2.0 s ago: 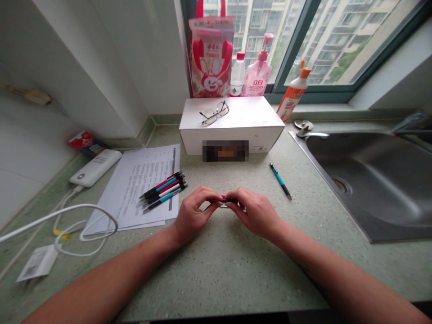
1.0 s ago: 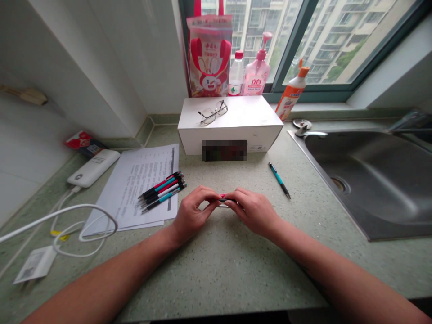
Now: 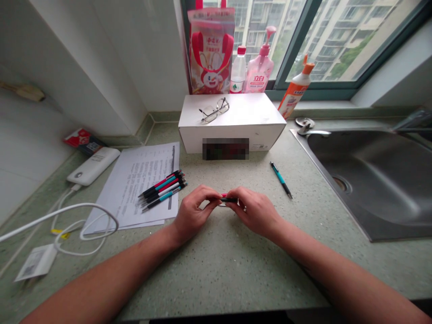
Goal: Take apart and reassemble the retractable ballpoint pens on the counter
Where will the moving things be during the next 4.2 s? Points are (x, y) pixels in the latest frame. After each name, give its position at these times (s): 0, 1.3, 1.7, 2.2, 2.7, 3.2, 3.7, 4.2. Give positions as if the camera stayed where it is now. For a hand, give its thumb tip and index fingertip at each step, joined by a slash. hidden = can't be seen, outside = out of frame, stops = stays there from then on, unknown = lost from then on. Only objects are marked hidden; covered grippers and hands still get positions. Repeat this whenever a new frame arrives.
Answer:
black pen grip section: (229, 200) (229, 216) stops
red pen barrel: (225, 195) (225, 195) (225, 195) (230, 197) (235, 201) (235, 196) (233, 201) (238, 191)
right hand: (226, 203)/(226, 200) (236, 207)/(237, 206) (243, 204)/(244, 207) (234, 201)/(237, 204) (235, 195)/(235, 194) (235, 194)/(236, 193) (232, 197)/(233, 196) (236, 192)/(231, 187)

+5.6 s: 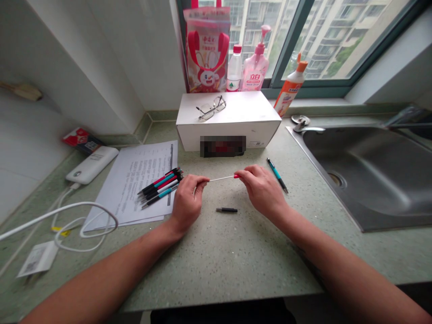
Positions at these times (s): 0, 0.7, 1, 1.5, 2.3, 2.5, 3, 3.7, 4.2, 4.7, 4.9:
black pen grip section: (227, 210) (227, 210) (222, 196) (208, 181) (214, 186) (216, 189) stops
red pen barrel: (237, 176) hidden hidden hidden (226, 185) (227, 188) (228, 189) stops
thin white ink refill: (220, 179) (227, 168) (225, 173) (222, 179) hidden hidden hidden hidden hidden hidden hidden
left hand: (205, 183)/(208, 182) (228, 213)/(227, 206) (219, 197)/(220, 196) (206, 183)/(206, 181) (213, 187)/(213, 186) (215, 189)/(215, 188) (216, 191)/(216, 191) (217, 194)/(219, 194) (216, 195)/(219, 199) (218, 196)/(221, 199) (220, 198)/(223, 194)
right hand: (242, 178)/(236, 176) (242, 181)/(232, 170) (243, 183)/(231, 173) (244, 185)/(228, 178) (241, 188)/(224, 184) (236, 191)/(222, 185) (234, 192)/(223, 189) (227, 195)/(227, 195) stops

